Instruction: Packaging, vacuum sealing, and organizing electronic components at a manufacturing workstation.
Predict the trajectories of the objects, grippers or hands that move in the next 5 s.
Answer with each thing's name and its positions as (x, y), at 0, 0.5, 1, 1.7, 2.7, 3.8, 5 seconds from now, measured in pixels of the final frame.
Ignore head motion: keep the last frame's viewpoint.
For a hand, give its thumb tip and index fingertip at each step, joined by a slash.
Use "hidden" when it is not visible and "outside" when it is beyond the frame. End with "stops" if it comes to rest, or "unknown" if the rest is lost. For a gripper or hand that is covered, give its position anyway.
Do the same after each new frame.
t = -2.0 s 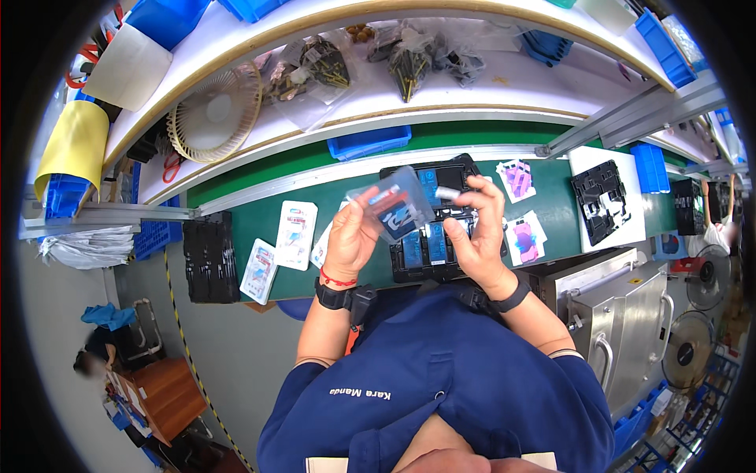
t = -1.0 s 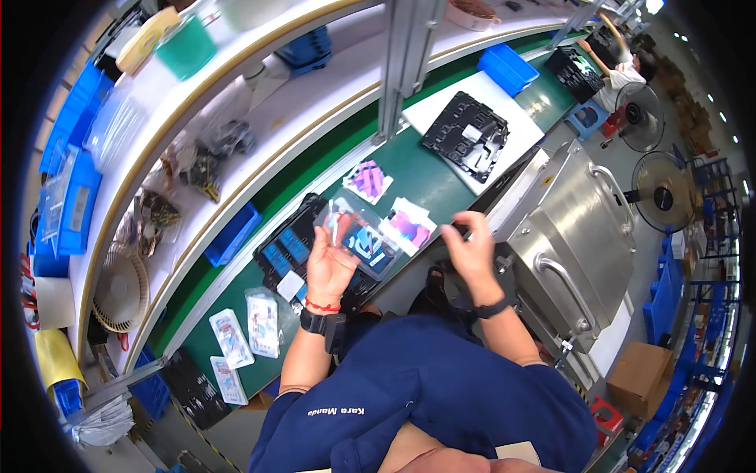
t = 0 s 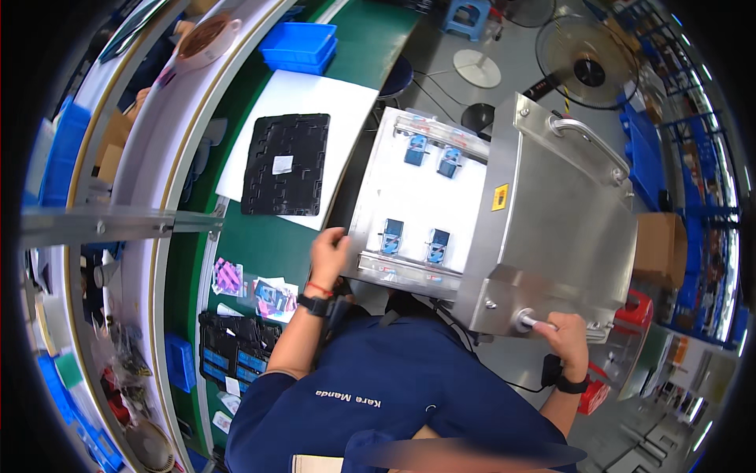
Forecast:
steel vacuum sealer lid: (558, 225) (572, 242) (579, 231) stops
vacuum-sealed blue battery pouch: (391, 236) (391, 236) (389, 235) (424, 240) (389, 224) (386, 229) (252, 388)
vacuum-sealed blue battery pouch: (438, 246) (438, 246) (438, 246) (438, 245) (393, 231) (389, 238) (256, 390)
vacuum-sealed blue battery pouch: (416, 149) (416, 149) (416, 149) (416, 149) (416, 149) (412, 145) (264, 378)
vacuum-sealed blue battery pouch: (449, 162) (449, 162) (449, 162) (449, 162) (449, 162) (417, 141) (252, 389)
left hand: (347, 239)/(342, 232) (389, 252)/(372, 233) (384, 250)/(369, 228) (423, 241)/(420, 237) (384, 226)/(381, 218) (379, 224)/(378, 218) (262, 379)/(254, 364)
right hand: (535, 327)/(556, 333) (553, 303)/(559, 312) (424, 296)/(432, 293) (428, 253)/(442, 237) (484, 134)/(478, 140) (409, 150)/(432, 127) (234, 267)/(242, 240)

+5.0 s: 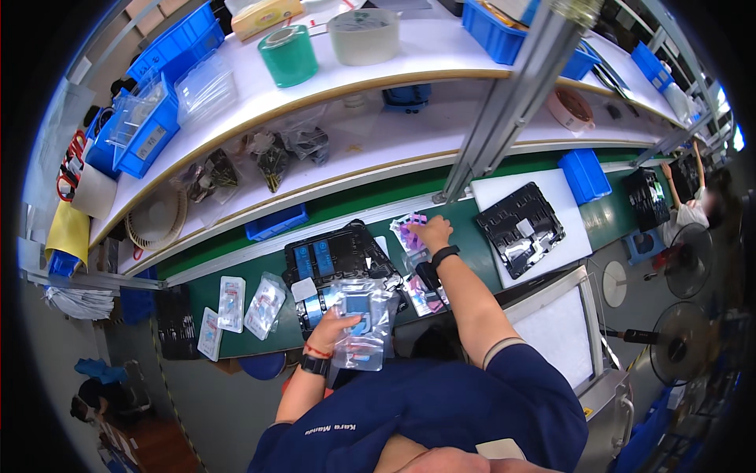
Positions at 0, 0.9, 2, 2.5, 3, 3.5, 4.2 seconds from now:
vacuum-sealed blue battery pouch: (358, 319) (359, 313) (334, 342) (340, 345) (341, 260) hidden hidden
vacuum-sealed blue battery pouch: (360, 325) (363, 318) (339, 344) (344, 346) (345, 263) hidden hidden
vacuum-sealed blue battery pouch: (363, 322) (364, 314) (336, 341) (341, 343) (340, 261) hidden hidden
vacuum-sealed blue battery pouch: (363, 322) (362, 312) (329, 334) (335, 336) (332, 258) hidden hidden
left hand: (358, 320)/(361, 303) (355, 311)/(354, 296) (330, 342)/(323, 331) (336, 344)/(329, 334) (344, 261)/(321, 252) (330, 322)/(313, 312) (283, 327)/(273, 323)
right hand: (410, 228)/(433, 221) (400, 236)/(427, 221) (326, 161)/(328, 156) (325, 163)/(326, 161) (342, 255)/(337, 251) (364, 191)/(361, 189) (397, 225)/(400, 221)

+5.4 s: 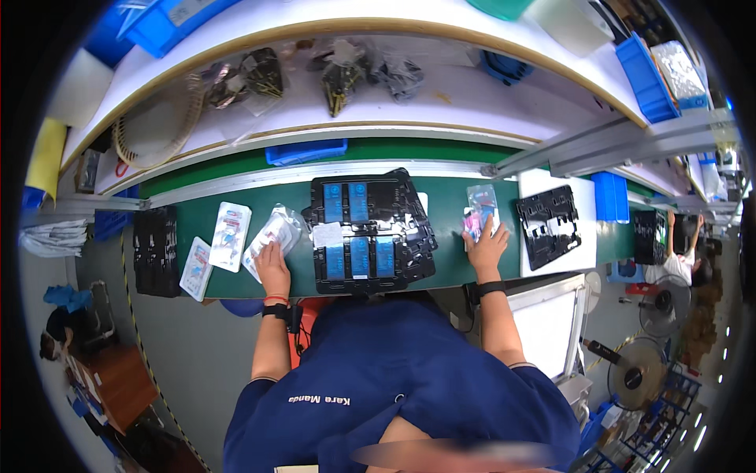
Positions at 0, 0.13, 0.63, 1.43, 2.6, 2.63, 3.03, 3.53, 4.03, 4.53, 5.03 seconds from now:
blue phone battery: (358, 201) (358, 201) (358, 201) (354, 190) (453, 232) stops
blue phone battery: (333, 201) (333, 201) (333, 201) (333, 201) (333, 201) (333, 201) (333, 201) (326, 206) (318, 212) (276, 233) (326, 279)
clear printed pouch: (273, 239) (275, 237) (274, 236) (271, 244) (460, 226) stops
clear printed pouch: hidden hidden hidden hidden (280, 235) (280, 235) (282, 237) (281, 239) (258, 247) (265, 256) (319, 267)
left hand: (282, 254)/(276, 244) (278, 253)/(276, 248) (277, 254)/(276, 249) (283, 247)/(283, 250) (292, 260)/(285, 247) (293, 262)/(287, 249) (288, 255)/(284, 260) (277, 258)/(274, 255) (249, 242)/(254, 243) (284, 246)/(276, 246) (293, 245)/(306, 230)
right hand: (465, 234)/(489, 214) (427, 216)/(443, 194) (353, 196)/(382, 175) (358, 186)/(357, 174) (427, 205)/(438, 193) (410, 202)/(421, 187) (329, 197)/(344, 174) (333, 184)/(339, 167) (320, 199)/(319, 184) (300, 208)/(302, 195) (327, 236)/(321, 234)

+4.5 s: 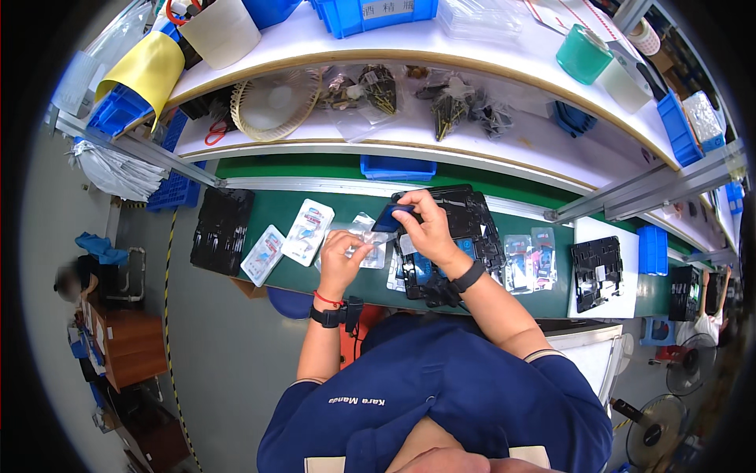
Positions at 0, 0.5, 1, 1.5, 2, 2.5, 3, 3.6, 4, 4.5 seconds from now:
blue phone battery: (391, 219) (430, 265) (522, 273) (524, 267) (524, 267) (524, 267) (524, 267) hidden hidden hidden
blue phone battery: (465, 250) (465, 250) (465, 250) (475, 257) (471, 231) (475, 232) (449, 270) (529, 269) stops
clear printed pouch: (364, 244) (428, 252) (523, 264) (524, 262) (524, 262) (524, 262) (524, 262) hidden hidden hidden
clear printed pouch: hidden hidden (355, 245) (355, 245) (392, 241) (415, 251) (435, 259) (529, 265) stops
left hand: (369, 247)/(361, 246) (384, 245)/(396, 235) (356, 269)/(354, 255) (347, 254)/(346, 257) (385, 256)/(380, 255) (405, 263)/(396, 261) (424, 257)/(436, 257) (373, 265)/(360, 242) (374, 265)/(362, 242) (425, 270)/(433, 261)
right hand: (397, 213)/(403, 202) (416, 243)/(410, 241) (512, 248)/(525, 239) (460, 244)/(469, 226) (452, 215)/(452, 208) (460, 221)/(461, 216) (459, 247)/(457, 224) (464, 247)/(477, 235) (430, 248)/(448, 229) (425, 251)/(428, 240)

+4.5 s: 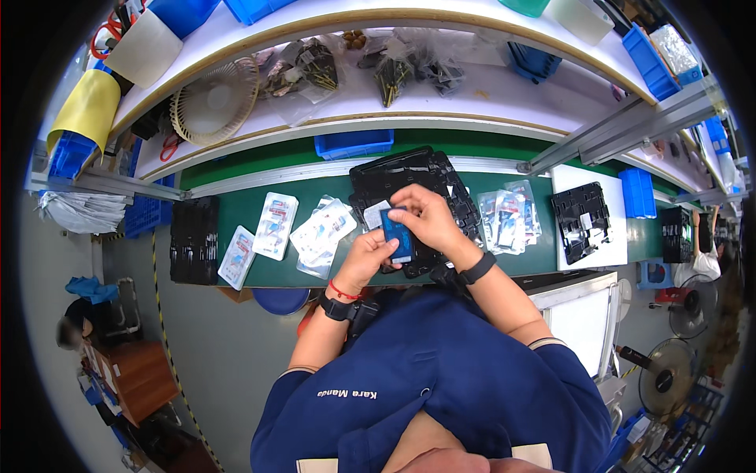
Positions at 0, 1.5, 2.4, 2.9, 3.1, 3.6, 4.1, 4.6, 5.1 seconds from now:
blue phone battery: (397, 234) (361, 226) (423, 228) (419, 227) (397, 217) (390, 243) (389, 214) (404, 225) (503, 221)
clear printed pouch: (324, 231) (324, 231) (326, 225) (278, 228) (329, 227) (383, 233) (373, 200) (391, 210) (503, 214)
left hand: (395, 244)/(403, 233) (376, 230)/(366, 214) (337, 238)/(331, 236) (286, 231)/(291, 233) (337, 239)/(327, 243) (356, 226)/(376, 223) (328, 209)/(350, 184) (354, 210)/(373, 191) (339, 239)/(330, 228)
right hand: (391, 224)/(392, 212) (403, 237)/(409, 237) (429, 209)/(447, 177) (424, 207)/(439, 175) (405, 197)/(424, 162) (392, 223)/(408, 185) (403, 231)/(413, 223) (415, 233)/(419, 211) (488, 209)/(501, 197)

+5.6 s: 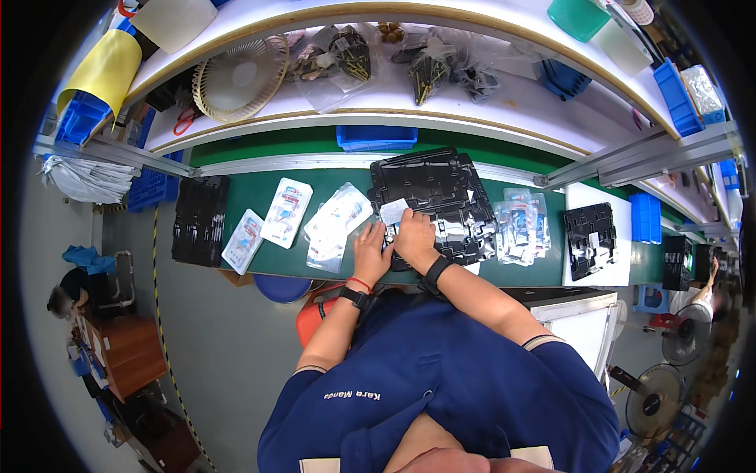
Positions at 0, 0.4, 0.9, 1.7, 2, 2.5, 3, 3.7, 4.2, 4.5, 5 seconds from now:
black plastic tray with white label: (425, 213) (425, 213) (426, 215) (433, 218) (433, 218) (433, 218) (432, 218) (477, 234) (596, 244) (583, 238) (591, 239)
blue phone battery: (405, 238) (404, 239) (420, 240) (425, 230) (420, 205) (425, 247) (513, 241) (526, 245) (535, 248) (535, 248) (520, 238)
clear printed pouch: (339, 216) (339, 216) (339, 216) (315, 214) (342, 216) (422, 234) (519, 234) (538, 238) (538, 238) (538, 238) (523, 230)
left hand: (391, 246)/(383, 227) (394, 246)/(386, 226) (389, 238)/(380, 221) (305, 212)/(315, 210) (338, 219)/(335, 220) (402, 230)/(414, 231) (407, 238)/(387, 210) (425, 258)/(416, 221) (540, 241)/(539, 230) (550, 215)/(544, 206) (501, 246)/(489, 218)
right hand: (399, 238)/(409, 219) (408, 229)/(414, 207) (420, 233)/(418, 222) (425, 220)/(423, 211) (425, 196)/(426, 180) (431, 226)/(437, 200) (524, 226)/(527, 224) (501, 262)/(508, 242) (592, 262)/(600, 269) (575, 262)/(591, 272) (547, 247)/(555, 241)

